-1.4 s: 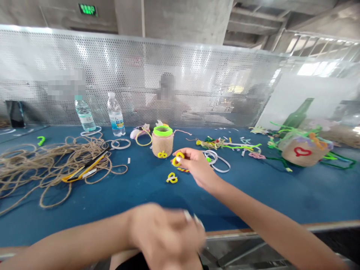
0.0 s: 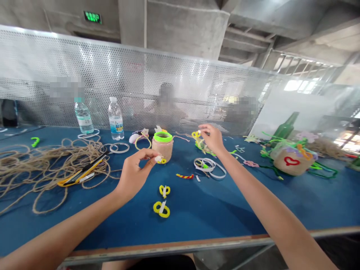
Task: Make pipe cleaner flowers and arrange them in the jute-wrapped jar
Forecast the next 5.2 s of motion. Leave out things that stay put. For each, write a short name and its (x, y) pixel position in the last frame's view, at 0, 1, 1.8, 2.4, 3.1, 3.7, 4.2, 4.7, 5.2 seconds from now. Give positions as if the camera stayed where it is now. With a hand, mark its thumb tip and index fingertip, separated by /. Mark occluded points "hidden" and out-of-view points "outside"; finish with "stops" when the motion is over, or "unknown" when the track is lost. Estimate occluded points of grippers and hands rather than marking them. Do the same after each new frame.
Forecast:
yellow pipe cleaner bow with white tape: (196, 135) (208, 132) (222, 132) (241, 137) (233, 136) (230, 123) (179, 139) (160, 157) (161, 159)
tangle of green and yellow pipe cleaner scraps: (202, 146) (203, 141) (214, 139) (208, 145) (199, 136) (203, 147) stops
left hand: (156, 157)/(158, 156) (205, 137)/(203, 137) (218, 135)/(214, 135) (209, 144)/(209, 146) (206, 123)/(207, 121) (211, 121)/(213, 119) (148, 140)/(151, 141) (158, 151)/(160, 153) (162, 157)/(161, 158)
right hand: (200, 132)/(197, 128) (210, 131)/(209, 131) (222, 131)/(223, 128) (234, 135)/(240, 132) (232, 136)/(236, 133) (231, 123)/(233, 121) (181, 138)/(183, 137) (164, 153)/(168, 153) (163, 158)/(167, 159)

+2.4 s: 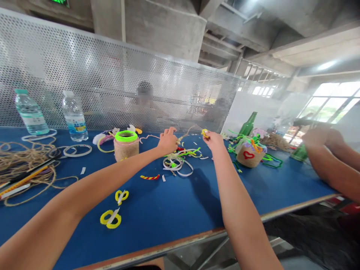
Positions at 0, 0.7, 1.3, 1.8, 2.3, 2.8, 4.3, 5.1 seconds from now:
yellow pipe cleaner bow with white tape: (205, 135) (199, 134) (192, 122) (129, 139) (107, 160) (107, 163) (110, 163) (107, 163)
tangle of green and yellow pipe cleaner scraps: (178, 144) (170, 136) (175, 147) stops
left hand: (175, 143)/(176, 145) (172, 122)/(174, 120) (170, 120)/(172, 118) (87, 141)/(93, 142) (99, 154)/(106, 155) (102, 160)/(109, 161) (106, 164)/(112, 161) (107, 162)/(106, 152)
right hand: (200, 133)/(204, 131) (198, 134)/(200, 132) (192, 122)/(194, 119) (131, 137)/(134, 136) (114, 155)/(121, 155) (110, 161)/(117, 162) (109, 162)/(109, 164) (106, 165)/(105, 169)

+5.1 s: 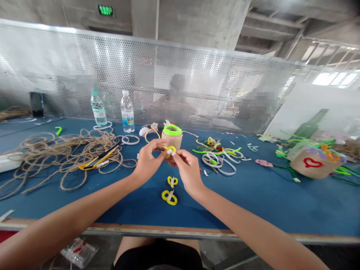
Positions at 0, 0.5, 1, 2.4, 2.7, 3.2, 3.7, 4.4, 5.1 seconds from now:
left hand: (170, 151)/(167, 142) (170, 145)/(170, 143) (164, 139)/(169, 143) (169, 152)/(171, 152) (168, 151)/(171, 151) (166, 150)/(172, 152) (169, 153)/(170, 154) stops

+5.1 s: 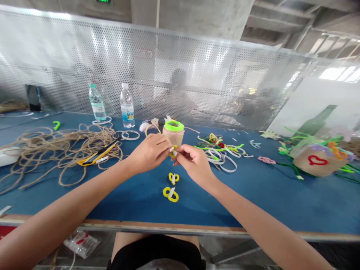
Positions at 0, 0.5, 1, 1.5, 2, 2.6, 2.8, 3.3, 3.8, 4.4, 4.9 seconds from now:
yellow pipe cleaner bow with white tape: (173, 151) (176, 144) (176, 140) (170, 148) (165, 144) (167, 145) stops
left hand: (171, 148)/(171, 151) (159, 135)/(161, 138) (153, 137)/(158, 129) (149, 141)/(153, 139) (163, 143)/(162, 144) (162, 144)/(164, 145) (166, 141)/(165, 141) (165, 140)/(165, 141) (165, 140)/(165, 141) (167, 141)/(161, 140) (169, 145)/(165, 133)
right hand: (174, 154)/(174, 158) (178, 146)/(177, 150) (181, 144)/(178, 145) (178, 150)/(173, 152) (175, 152)/(170, 152) (179, 149)/(183, 137) (178, 148)/(185, 132) (176, 149)/(179, 132) (174, 148)/(179, 133) (172, 146)/(177, 130) (172, 146)/(175, 129)

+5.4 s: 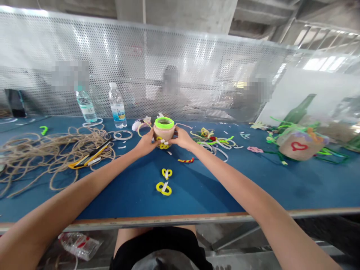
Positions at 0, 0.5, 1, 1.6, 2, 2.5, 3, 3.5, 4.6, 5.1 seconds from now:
small yellow pipe cleaner bow with white tape: (167, 173) (167, 173) (169, 171) (165, 149) stops
left hand: (161, 141)/(159, 129) (149, 131)/(149, 129) (164, 159)/(165, 158) (165, 150)/(161, 143) (162, 147)/(167, 144) (163, 149)/(168, 147) (165, 148)/(169, 147) (164, 148)/(169, 147) (162, 149)/(168, 149) (164, 151)/(169, 150)

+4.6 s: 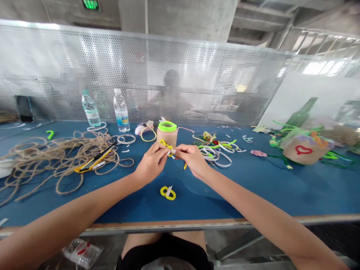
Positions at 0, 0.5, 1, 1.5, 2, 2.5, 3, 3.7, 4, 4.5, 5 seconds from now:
right hand: (170, 153)/(171, 154) (174, 153)/(173, 156) (170, 153)/(171, 154) (172, 153)/(173, 156) (173, 152)/(172, 154) (173, 153)/(173, 156) (174, 156)/(171, 160) (172, 157)/(171, 161) (173, 156)/(171, 160) (173, 158)/(172, 162) (172, 155)/(172, 158)

